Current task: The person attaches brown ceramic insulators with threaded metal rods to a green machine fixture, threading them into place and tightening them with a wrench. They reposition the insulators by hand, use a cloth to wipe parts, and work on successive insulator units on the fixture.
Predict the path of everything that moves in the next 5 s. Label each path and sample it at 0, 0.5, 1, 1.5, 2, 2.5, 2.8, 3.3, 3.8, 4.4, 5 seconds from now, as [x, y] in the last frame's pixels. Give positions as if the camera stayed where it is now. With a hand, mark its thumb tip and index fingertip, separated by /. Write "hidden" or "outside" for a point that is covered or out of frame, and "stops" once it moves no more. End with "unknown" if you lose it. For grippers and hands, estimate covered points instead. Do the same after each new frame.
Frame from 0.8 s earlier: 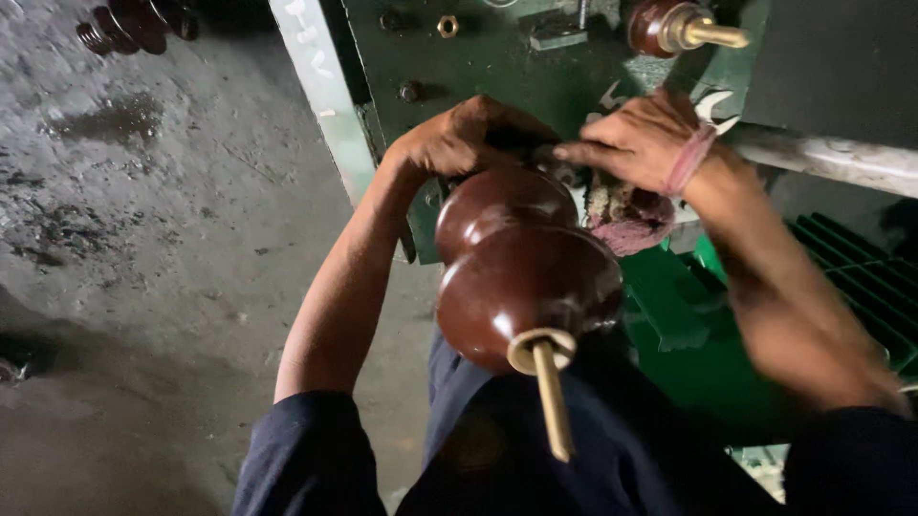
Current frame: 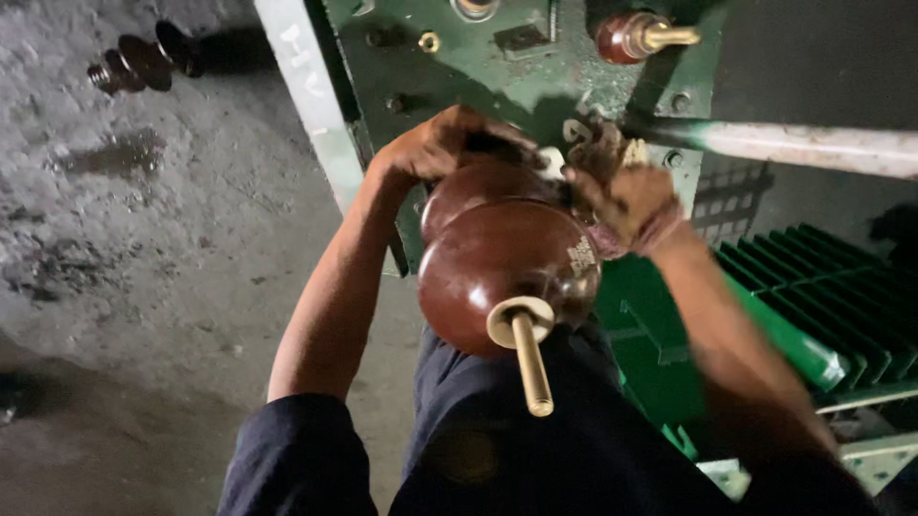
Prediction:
silver open-ended wrench: [611, 198] [578, 134] [628, 221] [565, 138] [585, 164] [592, 150] [607, 193] [597, 173] [594, 141] [587, 136] [599, 250]
left hand: [504, 169]/[531, 146] [464, 161]/[503, 135] [471, 159]/[504, 130] [467, 173]/[492, 148] [475, 184]/[498, 154] [486, 187]/[513, 156] [487, 186]/[521, 158] [492, 178]/[516, 156] [489, 172]/[511, 150] [479, 164]/[501, 140] [470, 178]/[506, 145]
right hand: [578, 195]/[558, 171] [516, 161]/[562, 163] [592, 200]/[594, 188] [516, 166]/[550, 164] [548, 182]/[553, 170] [544, 188]/[576, 184] [533, 170]/[549, 158] [532, 179]/[555, 160] [538, 173]/[584, 169] [532, 172]/[575, 170] [589, 228]/[594, 253]

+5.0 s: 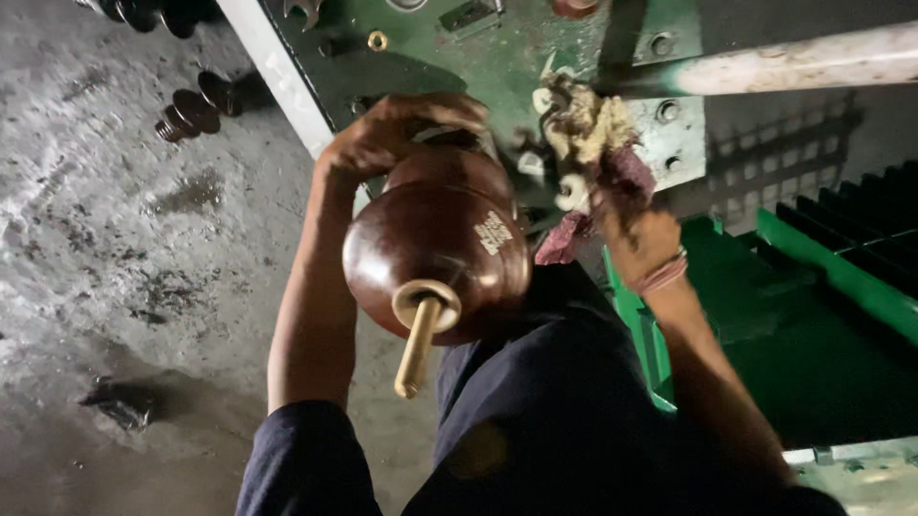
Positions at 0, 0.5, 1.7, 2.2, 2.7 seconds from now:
silver open-ended wrench: [617, 225] [691, 237] [506, 287] [455, 270] [413, 277]
left hand: [441, 168]/[473, 128] [461, 95]/[494, 89] [320, 263]/[319, 255] [325, 182]/[333, 174] [445, 161]/[454, 133]
right hand: [600, 203]/[613, 228] [673, 224]/[676, 240] [481, 295]/[508, 296] [451, 257]/[444, 279] [412, 271]/[404, 284]

